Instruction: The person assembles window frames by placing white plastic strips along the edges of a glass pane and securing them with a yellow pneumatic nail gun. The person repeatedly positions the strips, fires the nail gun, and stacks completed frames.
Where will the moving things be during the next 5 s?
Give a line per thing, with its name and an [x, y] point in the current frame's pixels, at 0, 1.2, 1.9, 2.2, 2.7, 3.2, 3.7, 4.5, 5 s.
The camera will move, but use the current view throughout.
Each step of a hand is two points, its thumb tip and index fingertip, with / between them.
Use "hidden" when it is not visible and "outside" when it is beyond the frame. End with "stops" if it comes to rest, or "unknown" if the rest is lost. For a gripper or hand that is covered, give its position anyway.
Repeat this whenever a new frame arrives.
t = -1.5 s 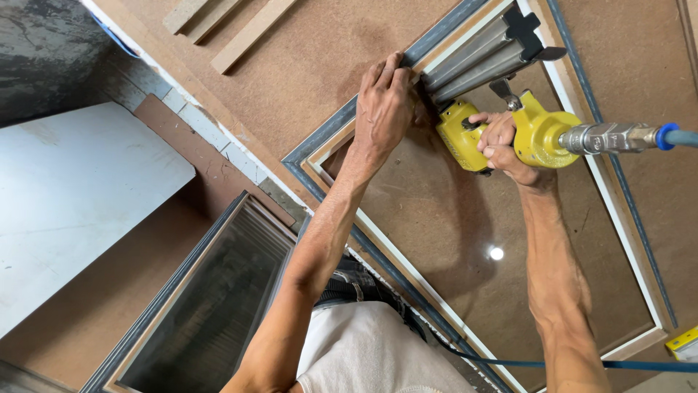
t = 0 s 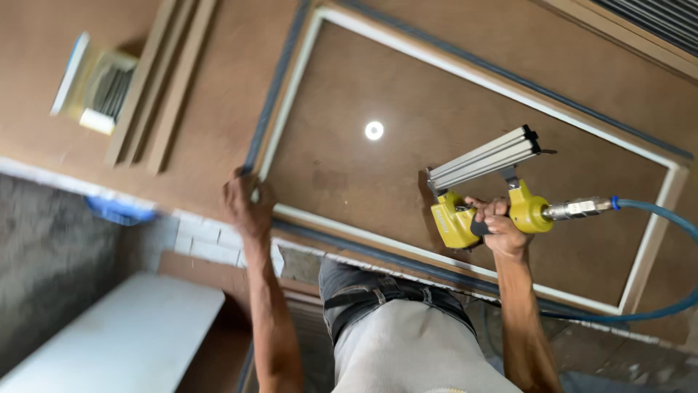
yellow pneumatic nail gun: [487, 199] outside stops
rectangular frame with glass pane: [464, 164] [475, 187] [527, 239] [633, 341] outside outside outside outside outside
left hand: [255, 184]/[254, 178] [502, 104]/[472, 85] [515, 175]/[464, 151] [496, 319]/[448, 288] [494, 344]/[472, 348] outside/[416, 384] outside outside outside
right hand: [492, 220]/[500, 212] [484, 316]/[479, 312] [514, 333]/[492, 308] outside/[562, 365] outside outside outside outside [313, 390]/[317, 373]

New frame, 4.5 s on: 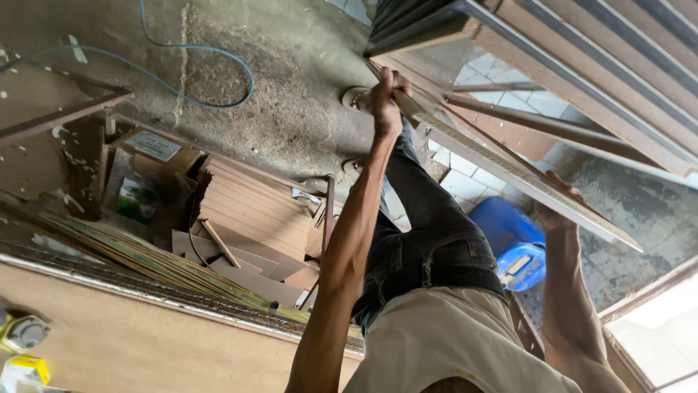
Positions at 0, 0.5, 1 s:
rectangular frame with glass pane: [485, 147] [489, 100] hidden
left hand: [383, 52]/[409, 80] [371, 109]/[363, 81] outside
right hand: [584, 170]/[549, 155] [447, 132]/[433, 133] [142, 365]/[143, 364]

